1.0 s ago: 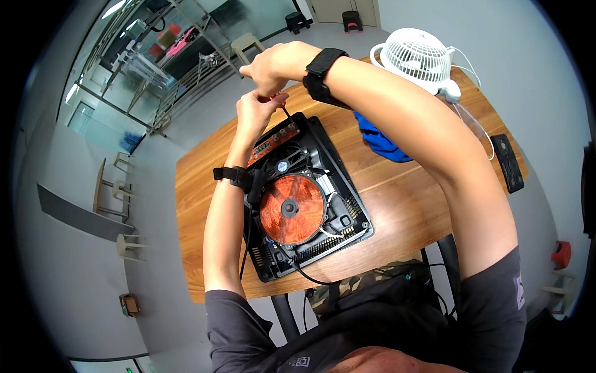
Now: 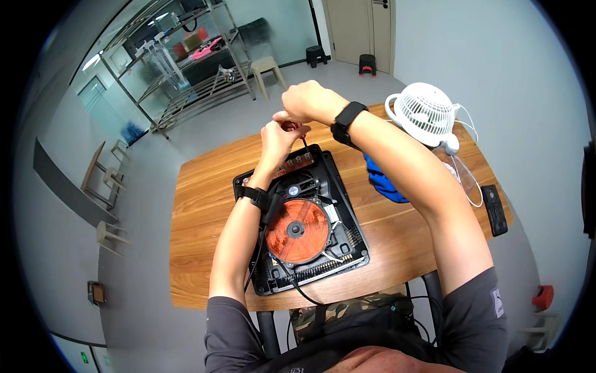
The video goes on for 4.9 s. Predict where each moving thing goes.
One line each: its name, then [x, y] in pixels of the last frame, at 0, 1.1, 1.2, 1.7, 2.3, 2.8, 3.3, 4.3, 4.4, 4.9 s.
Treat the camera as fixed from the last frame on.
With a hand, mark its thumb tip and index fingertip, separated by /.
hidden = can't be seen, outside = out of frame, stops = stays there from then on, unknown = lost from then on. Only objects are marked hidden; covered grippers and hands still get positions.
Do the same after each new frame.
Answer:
red-handled screwdriver: [297, 126] [301, 124] [297, 125] [295, 125] [301, 122] [302, 122] [293, 126] [306, 139] [307, 136] [339, 128]
left hand: [305, 129]/[298, 128] [313, 126]/[308, 123] [310, 124]/[305, 125] [307, 123]/[304, 122] [313, 122]/[310, 121] [316, 122]/[313, 121] [309, 124]/[305, 125] [263, 220]/[246, 203] [262, 223]/[244, 204] [262, 225]/[249, 208]
right hand: [281, 118]/[296, 109] [290, 116]/[312, 104] [292, 118]/[305, 102] [286, 116]/[298, 97] [300, 112]/[305, 96] [299, 110]/[307, 96] [285, 117]/[302, 104] [309, 133]/[316, 120] [308, 129]/[316, 114] [338, 122]/[360, 119]

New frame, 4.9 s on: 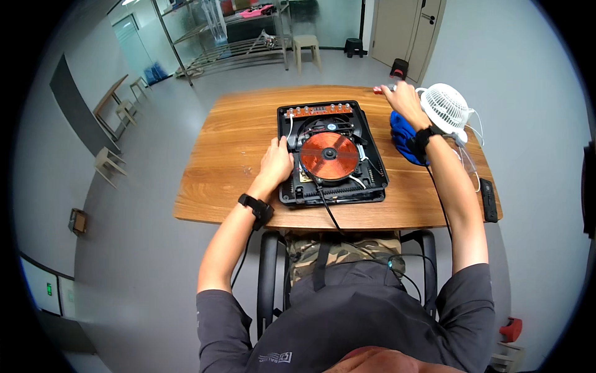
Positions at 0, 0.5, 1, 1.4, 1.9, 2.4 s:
red-handled screwdriver: [380, 90] [389, 124] [387, 144] stops
right hand: [379, 86]/[394, 92] [391, 121]/[401, 129] [384, 149]/[397, 150] [379, 147]/[395, 141] [347, 150]/[351, 130] [334, 163]/[333, 139]

